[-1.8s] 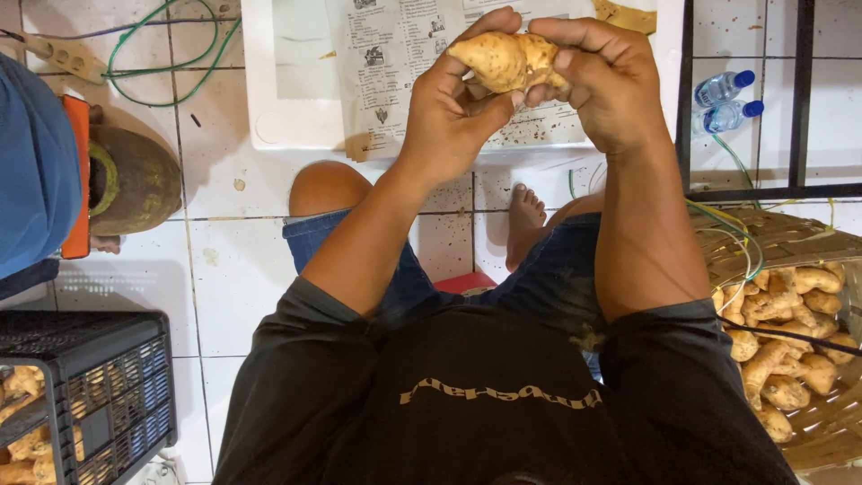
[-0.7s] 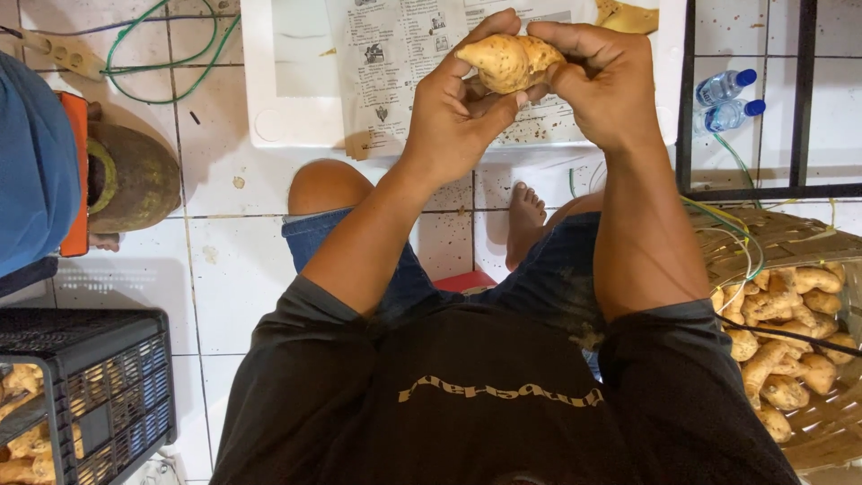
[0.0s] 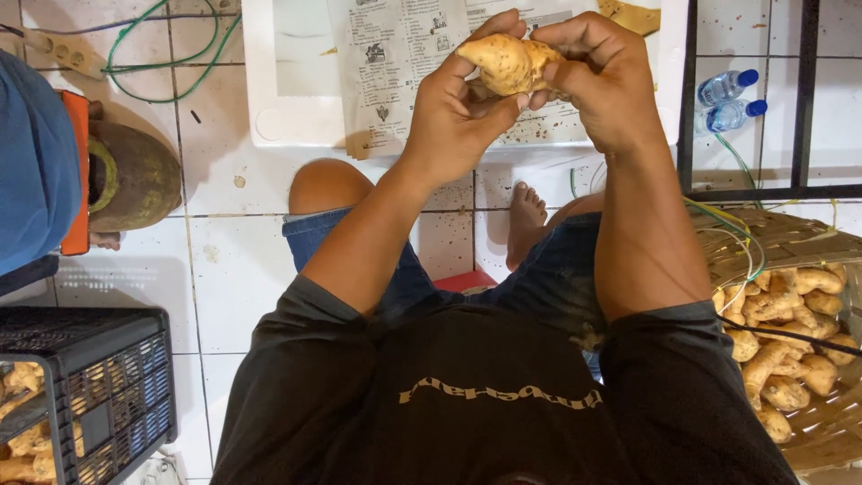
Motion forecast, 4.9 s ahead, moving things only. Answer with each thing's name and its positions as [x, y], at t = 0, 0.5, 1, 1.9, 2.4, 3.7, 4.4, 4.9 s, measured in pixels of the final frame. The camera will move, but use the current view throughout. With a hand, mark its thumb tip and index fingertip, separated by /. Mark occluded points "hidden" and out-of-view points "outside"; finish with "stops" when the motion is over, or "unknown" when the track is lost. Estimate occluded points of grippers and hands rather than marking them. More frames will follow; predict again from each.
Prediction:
left hand: [521, 102]/[511, 27] [528, 102]/[514, 33] [519, 94]/[495, 15] [515, 102]/[499, 23] [516, 104]/[497, 23] [517, 106]/[496, 20] [515, 102]/[500, 28] [514, 102]/[499, 28]
right hand: [547, 72]/[537, 42] [589, 50]/[591, 1] [541, 70]/[536, 29] [552, 67]/[536, 37] [540, 81]/[530, 44] [541, 83]/[533, 42] [540, 82]/[532, 43] [542, 74]/[533, 43]

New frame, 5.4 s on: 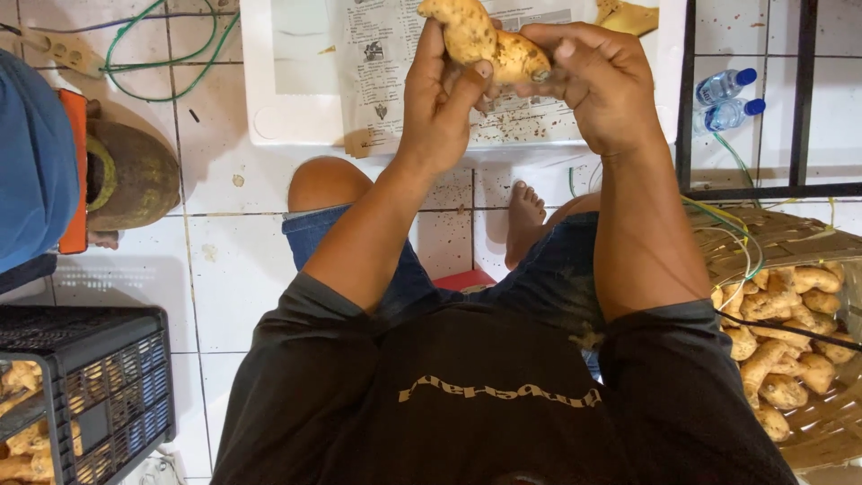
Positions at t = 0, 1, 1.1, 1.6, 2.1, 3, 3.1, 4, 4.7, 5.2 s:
yellowish knobbly sweet potato: [486, 43] [500, 53] [499, 53] [499, 50] [500, 44] [528, 73] [526, 72] [518, 57] [506, 55] [502, 60]
left hand: [484, 71]/[476, 14] [511, 91]/[496, 20] [510, 90]/[494, 15] [511, 90]/[493, 14] [505, 84]/[482, 5] [538, 112]/[513, 71] [540, 104]/[507, 65] [532, 95]/[493, 51] [504, 100]/[508, 31] [485, 51]/[513, 22]
right hand: [561, 46]/[534, 30] [536, 70]/[531, 49] [535, 70]/[530, 49] [539, 63]/[536, 46] [560, 47]/[544, 28] [562, 53]/[563, 17] [570, 38]/[559, 14] [570, 36]/outside [550, 48]/[557, 14] [521, 85]/[521, 66]

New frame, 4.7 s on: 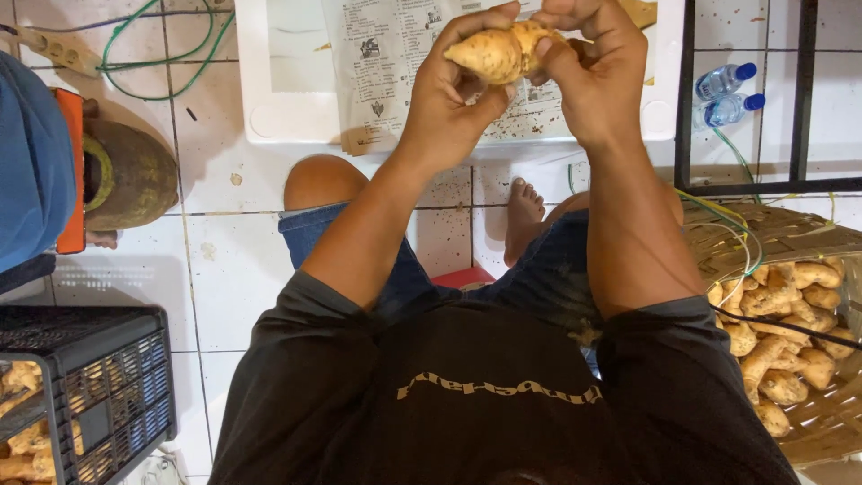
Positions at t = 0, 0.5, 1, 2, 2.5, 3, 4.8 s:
left hand: [501, 97]/[504, 28] [481, 48]/[509, 19] [484, 53]/[507, 31] [476, 60]/[486, 87] [476, 61]/[487, 87] [383, 168]/[402, 179] [480, 64]/[498, 76]
right hand: [547, 44]/[553, 10] [519, 83]/[518, 63] [513, 92]/[518, 72] unknown

